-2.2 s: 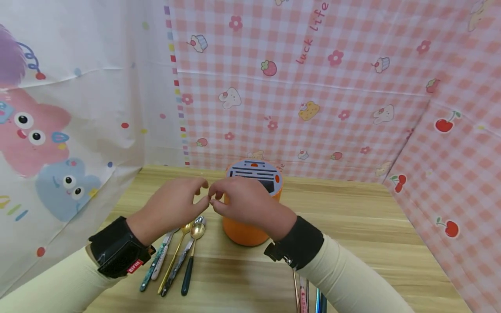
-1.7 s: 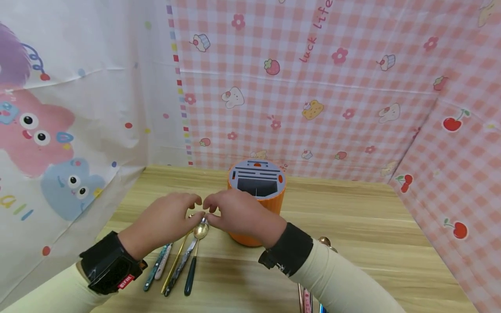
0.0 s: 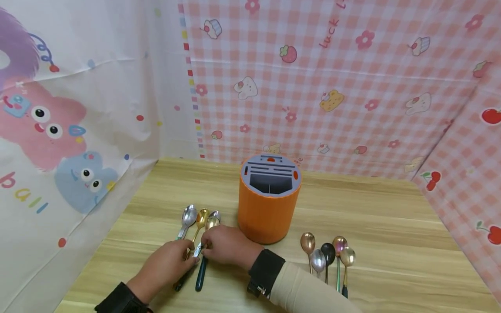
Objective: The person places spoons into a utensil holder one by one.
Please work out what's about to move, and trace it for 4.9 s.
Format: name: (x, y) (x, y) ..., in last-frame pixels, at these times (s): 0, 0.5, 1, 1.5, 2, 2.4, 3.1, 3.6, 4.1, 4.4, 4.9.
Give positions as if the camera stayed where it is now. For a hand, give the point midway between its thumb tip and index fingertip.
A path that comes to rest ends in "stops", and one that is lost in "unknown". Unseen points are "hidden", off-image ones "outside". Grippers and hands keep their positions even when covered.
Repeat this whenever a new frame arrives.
silver spoon with dark marbled handle: (197, 250) (197, 251) (196, 251) (197, 246) (194, 245) (190, 243) (195, 231) (199, 227) (204, 220) (207, 213) (218, 197)
left hand: (198, 252) (197, 256) (193, 256) (196, 249) (195, 245) (193, 242) (198, 235) (202, 235) (208, 228) (211, 221) (221, 209)
right hand: (206, 246) (205, 246) (204, 248) (205, 241) (208, 235) (207, 233) (198, 216) (200, 210) (204, 203) (208, 197) (219, 183)

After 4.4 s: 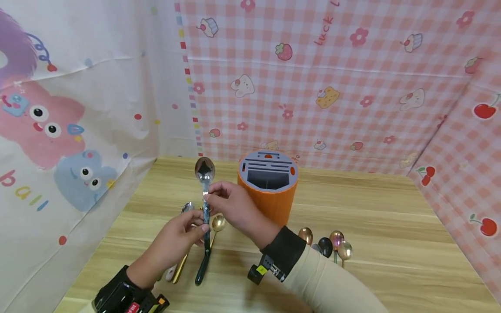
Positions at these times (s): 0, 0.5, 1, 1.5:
silver spoon with dark marbled handle: (206, 209) (216, 192) (235, 174) hidden
left hand: (210, 218) (220, 206) (237, 189) unknown
right hand: (207, 194) (217, 179) (238, 163) unknown

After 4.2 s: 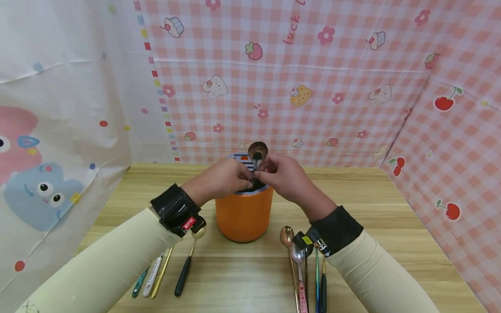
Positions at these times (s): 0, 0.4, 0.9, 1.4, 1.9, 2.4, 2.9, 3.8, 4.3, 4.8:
silver spoon with dark marbled handle: (254, 170) (261, 165) (265, 170) stops
left hand: (252, 184) (252, 183) (251, 180) (230, 180) (203, 199) (190, 224) (187, 243) (188, 260) stops
right hand: (256, 173) (260, 173) (255, 174) (233, 179) (210, 193) (196, 213) unknown

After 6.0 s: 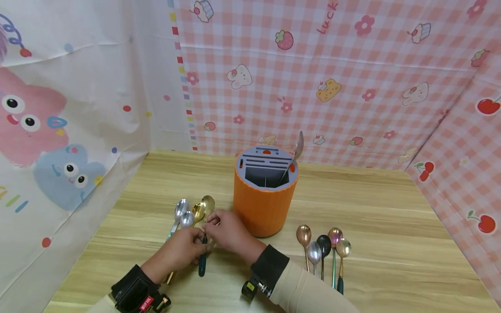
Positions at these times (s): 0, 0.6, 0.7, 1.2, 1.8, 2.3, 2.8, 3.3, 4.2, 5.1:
gold spoon with dark green handle: (205, 237) (206, 235) (206, 235) (207, 232) (209, 228) (214, 222) (224, 215) (236, 206) (270, 176) (293, 159)
left hand: (209, 243) (209, 242) (209, 242) (209, 240) (213, 237) (218, 233) (226, 227) (237, 219) (267, 194) (293, 168)
right hand: (207, 222) (207, 214) (207, 214) (208, 211) (209, 208) (216, 205) (224, 199) (236, 187) (271, 159) (295, 139)

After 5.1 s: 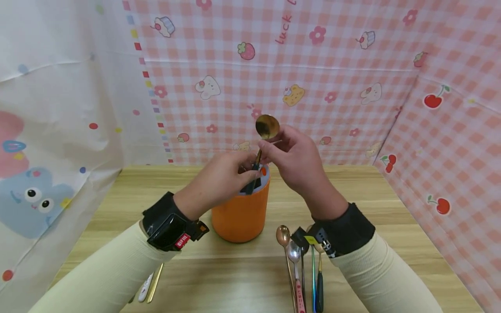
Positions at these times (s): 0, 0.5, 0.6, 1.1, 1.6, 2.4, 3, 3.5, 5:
gold spoon with dark green handle: (257, 162) (256, 170) (254, 172) (255, 169) (262, 172) stops
all-gold spoon: (157, 277) (157, 277) (157, 277) (157, 277) (157, 277) (157, 277) (157, 277) (157, 277) (158, 255)
left hand: (260, 170) (256, 176) (255, 180) (253, 182) (252, 184) (248, 188) (223, 190) (199, 201) (169, 253)
right hand: (258, 142) (255, 150) (254, 153) (250, 166) (261, 174) (252, 185) (223, 186) (199, 198) (174, 240)

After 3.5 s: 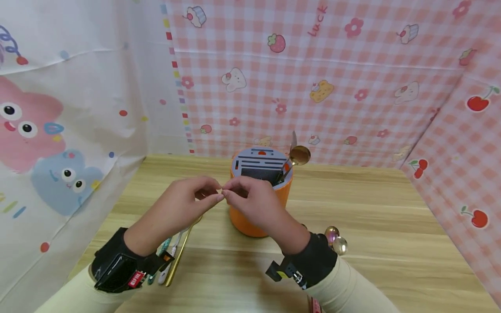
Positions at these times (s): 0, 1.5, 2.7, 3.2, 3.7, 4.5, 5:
all-gold spoon: (181, 250) (183, 245) (186, 243) (191, 241) (194, 232) (196, 226) (199, 222)
left hand: (223, 195) (190, 242) (186, 245) (191, 246) (198, 248) (201, 240) (203, 238)
right hand: (223, 191) (195, 230) (197, 233) (193, 224) (196, 214) (197, 206) (199, 203)

